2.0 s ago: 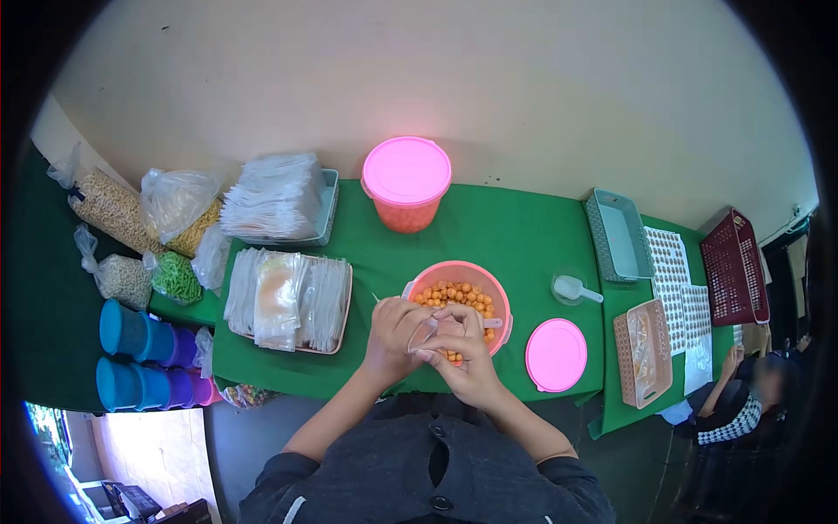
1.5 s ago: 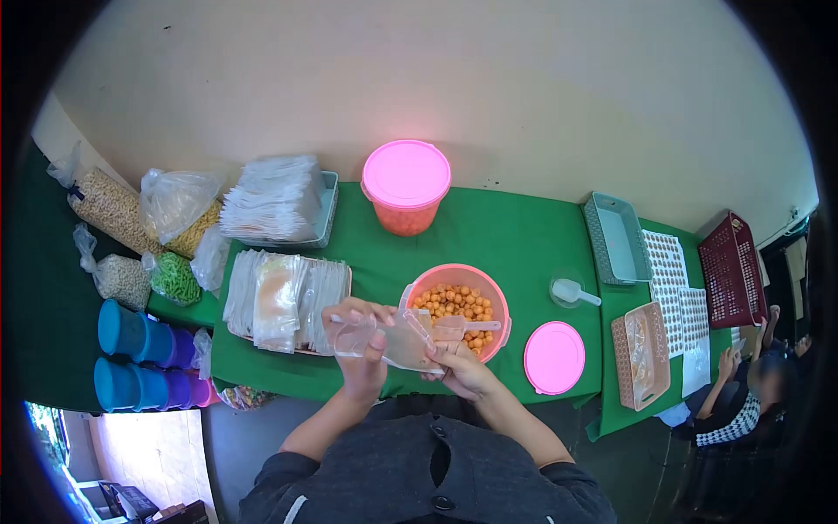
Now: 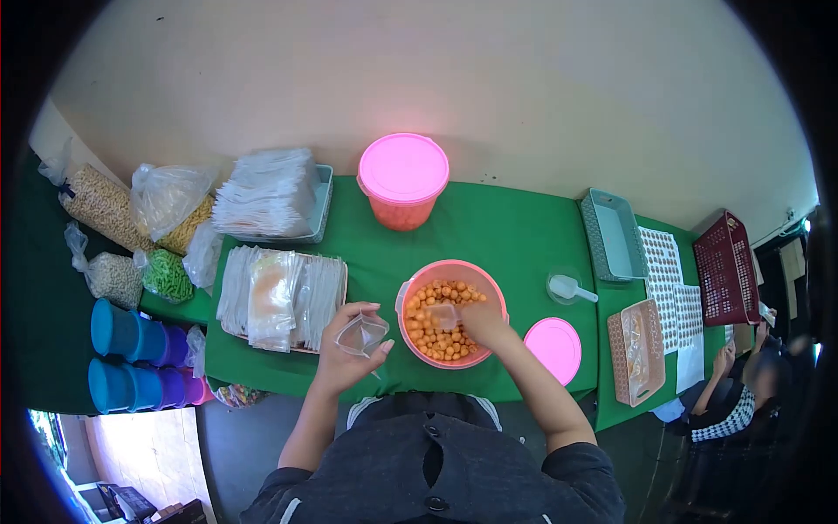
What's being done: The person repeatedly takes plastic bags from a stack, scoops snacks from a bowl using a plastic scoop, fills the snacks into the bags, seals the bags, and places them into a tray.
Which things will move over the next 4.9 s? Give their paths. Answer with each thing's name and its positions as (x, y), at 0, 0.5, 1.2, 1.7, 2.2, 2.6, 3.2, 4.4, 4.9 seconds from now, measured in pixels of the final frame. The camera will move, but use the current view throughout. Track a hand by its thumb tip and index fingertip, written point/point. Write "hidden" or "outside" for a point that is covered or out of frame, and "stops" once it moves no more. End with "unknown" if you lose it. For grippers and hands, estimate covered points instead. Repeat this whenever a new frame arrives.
translucent pink scoop: (445, 316) (441, 314) (460, 339) (472, 302) (436, 327) (439, 324) (470, 305) (443, 321) (435, 319)
clear zip bag: (361, 337) (361, 336) (413, 341) (410, 332) (368, 319) (371, 320) (399, 334) (405, 348) (432, 349)
left hand: (388, 348)/(374, 308) (387, 347)/(372, 309) (437, 362)/(435, 316) (422, 346)/(410, 311) (384, 325)/(369, 300) (386, 327)/(372, 302) (411, 349)/(400, 314) (398, 330)/(408, 303) (410, 329)/(420, 321)
right hand: (465, 323)/(463, 320) (460, 322)/(463, 323) (483, 341)/(485, 326) (486, 309)/(491, 292) (448, 326)/(449, 316) (460, 323)/(460, 314) (492, 304)/(491, 296) (469, 326)/(466, 317) (443, 334)/(438, 328)

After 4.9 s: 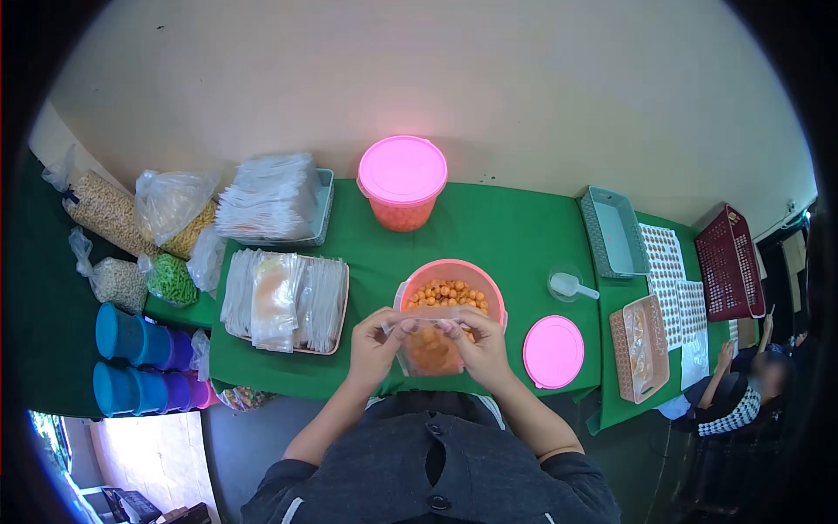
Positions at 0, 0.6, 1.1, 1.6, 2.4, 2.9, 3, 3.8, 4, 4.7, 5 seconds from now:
clear zip bag: (429, 343) (426, 374) (425, 318) (472, 355) (638, 345) (635, 357) (635, 357) (635, 357) hidden hidden hidden
clear zip bag: hidden hidden hidden hidden (268, 294) (398, 300) (397, 304) (334, 302) (330, 304) (325, 295) (325, 295)
clear zip bag: hidden hidden hidden hidden hidden hidden hidden hidden hidden (263, 299) (307, 289)
left hand: (409, 325)/(418, 318) (415, 340)/(421, 336) (433, 346)/(433, 316) (438, 366)/(453, 339) (267, 321)/(268, 310) (328, 331)/(323, 323) (331, 333)/(326, 326) (291, 339)/(281, 325) (281, 343)/(264, 319) (264, 332)/(259, 324) (305, 322)/(288, 314)
right hand: (441, 329)/(436, 324) (451, 343)/(442, 345) (417, 365)/(423, 318) (500, 325)/(481, 327) (631, 335)/(641, 346) (456, 304)/(449, 269) (445, 308)/(429, 292) (351, 264)/(353, 266) (338, 272)/(344, 274) (315, 267)/(314, 240) (313, 336)/(305, 303)

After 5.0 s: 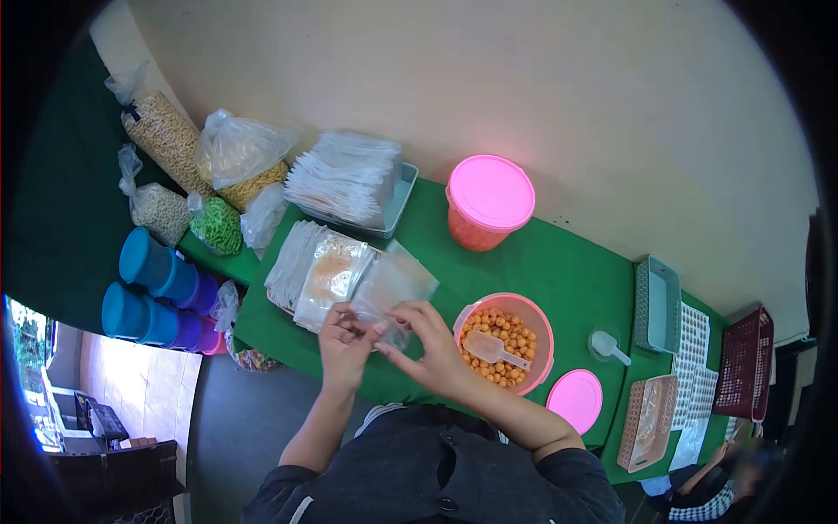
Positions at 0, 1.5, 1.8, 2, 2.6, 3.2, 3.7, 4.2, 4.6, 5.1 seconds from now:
translucent pink scoop: (490, 348) (490, 348) (490, 348) (490, 348) (490, 348) (483, 346) (494, 359) (487, 358) (537, 330) (487, 336)
clear zip bag: (390, 293) (451, 358) (465, 357) (458, 362) (454, 357) (452, 354) (455, 343) (465, 347) (440, 320) (449, 334)
left hand: (375, 324)/(358, 310) (491, 385)/(464, 343) (461, 363)/(428, 327) (445, 393)/(417, 296) (486, 380)/(471, 335) (466, 365)/(471, 317) (488, 365)/(506, 329) (502, 360)/(508, 329) (453, 324)/(440, 308) (465, 341)/(454, 321)
right hand: (388, 344)/(389, 309) (487, 358)/(471, 353) (479, 357)/(469, 369) (481, 359)/(471, 369) (470, 363)/(456, 367) (511, 357)/(513, 350) (533, 370)/(532, 368) (516, 367)/(514, 363) (567, 343)/(566, 341) (511, 344)/(505, 336)

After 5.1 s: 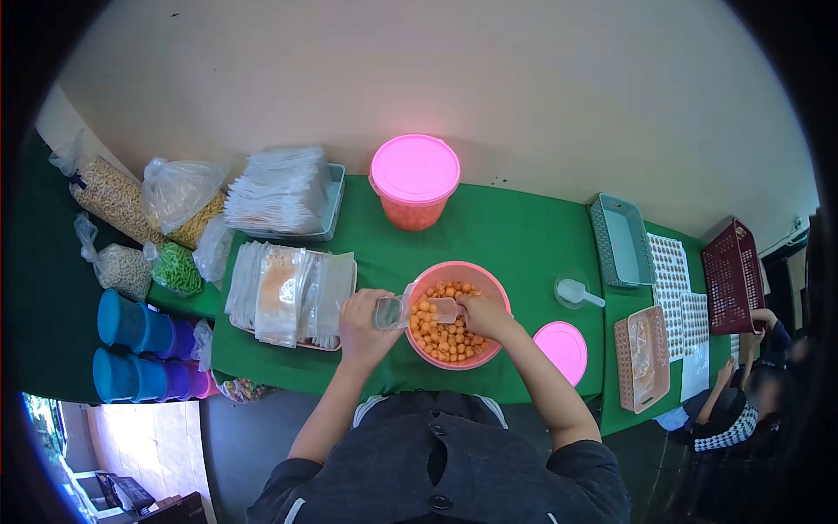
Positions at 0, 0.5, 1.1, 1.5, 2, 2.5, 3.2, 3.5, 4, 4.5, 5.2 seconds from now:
translucent pink scoop: (445, 310) (440, 318) (470, 315) (470, 333) (464, 309) (435, 327) (472, 302) (474, 304) (463, 327) (481, 294) (456, 310)
clear zip bag: (388, 313) (387, 311) (407, 321) (428, 328) (390, 299) (386, 302) (398, 312) (398, 315) (422, 332) (405, 317) (440, 346)
left hand: (407, 317)/(388, 299) (406, 318)/(387, 298) (434, 339)/(427, 308) (460, 352)/(456, 320) (405, 305)/(386, 291) (401, 311)/(383, 293) (409, 321)/(400, 300) (415, 326)/(401, 304) (446, 349)/(440, 317) (425, 317)/(396, 297) (420, 323)/(437, 290)
right hand: (467, 312)/(459, 305) (458, 318)/(458, 315) (497, 314)/(498, 311) (494, 331)/(497, 317) (475, 311)/(483, 305) (450, 326)/(451, 319) (495, 304)/(494, 294) (494, 305)/(495, 298) (487, 328)/(489, 312) (506, 299)/(508, 287) (437, 335)/(433, 319)

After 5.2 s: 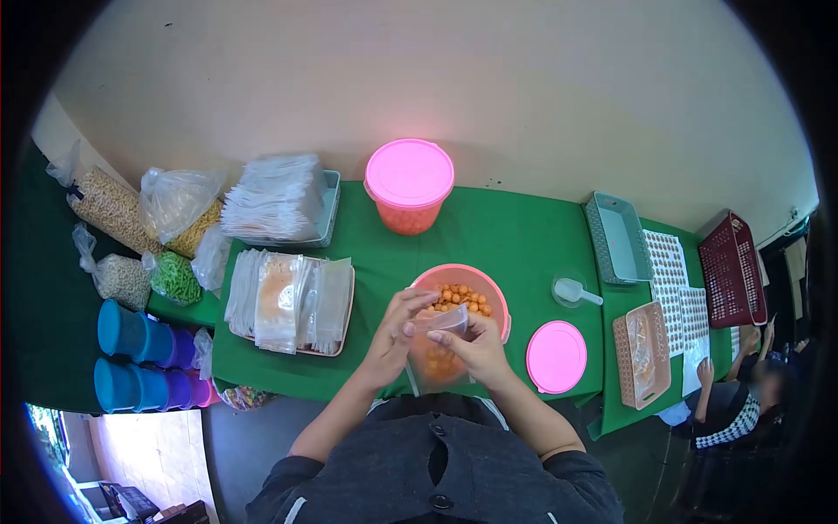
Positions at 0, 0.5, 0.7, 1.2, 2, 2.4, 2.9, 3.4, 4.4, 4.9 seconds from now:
translucent pink scoop: (456, 310) (441, 320) (435, 324) stops
clear zip bag: (436, 348) (437, 349) (430, 356) (428, 314) (427, 370) (641, 293) (639, 354) stops
clear zip bag: hidden hidden hidden hidden hidden (272, 288) (276, 297) (267, 289) (388, 294) (378, 304)
left hand: (416, 326)/(432, 294) (422, 330)/(425, 330) (408, 339)/(416, 331) (436, 341)/(424, 303) (406, 334)/(417, 332) (294, 329)/(287, 311) (277, 343)/(278, 325) (264, 319)/(262, 312) (407, 335)/(393, 320) (418, 347)/(404, 327)
right hand: (434, 338)/(430, 322) (447, 334)/(437, 326) (453, 341)/(436, 337) (426, 348)/(427, 307) (452, 332)/(445, 336) (656, 321)/(652, 314) (642, 354)/(636, 346) (566, 270)/(561, 262) (407, 356)/(408, 319) (410, 363)/(398, 324)

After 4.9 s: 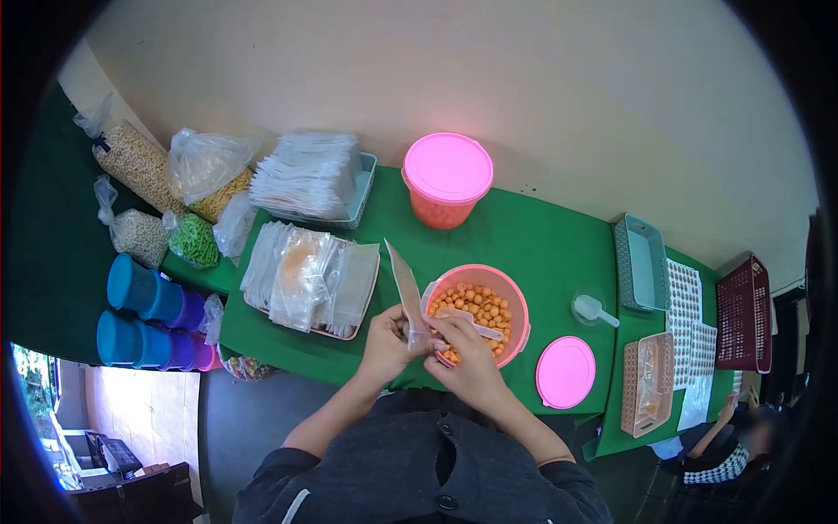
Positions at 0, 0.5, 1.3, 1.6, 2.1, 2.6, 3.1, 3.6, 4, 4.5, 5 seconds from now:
translucent pink scoop: (462, 322) (462, 322) (462, 322) (462, 322) (462, 322) (462, 322) (457, 321) (461, 307) (452, 315) (479, 316) (489, 315)
clear zip bag: (407, 295) (411, 294) (415, 329) (427, 329) (393, 318) (394, 334) (362, 325) (366, 332) (367, 327) (380, 324) (388, 325)
left hand: (440, 344)/(428, 322) (444, 341)/(434, 319) (428, 334)/(434, 322) (438, 341)/(427, 317) (368, 303)/(369, 267) (358, 319)/(376, 287) (363, 346)/(346, 290) (396, 349)/(377, 306) (396, 344)/(379, 305) (406, 341)/(393, 302) (411, 343)/(401, 303)
right hand: (430, 359)/(424, 318) (453, 337)/(449, 319) (447, 340)/(443, 328) (458, 325)/(452, 312) (429, 345)/(411, 353) (451, 317)/(434, 332) (481, 328)/(485, 319) (479, 312)/(480, 310) (466, 316)/(468, 314) (499, 318)/(501, 323) (508, 320)/(510, 323)

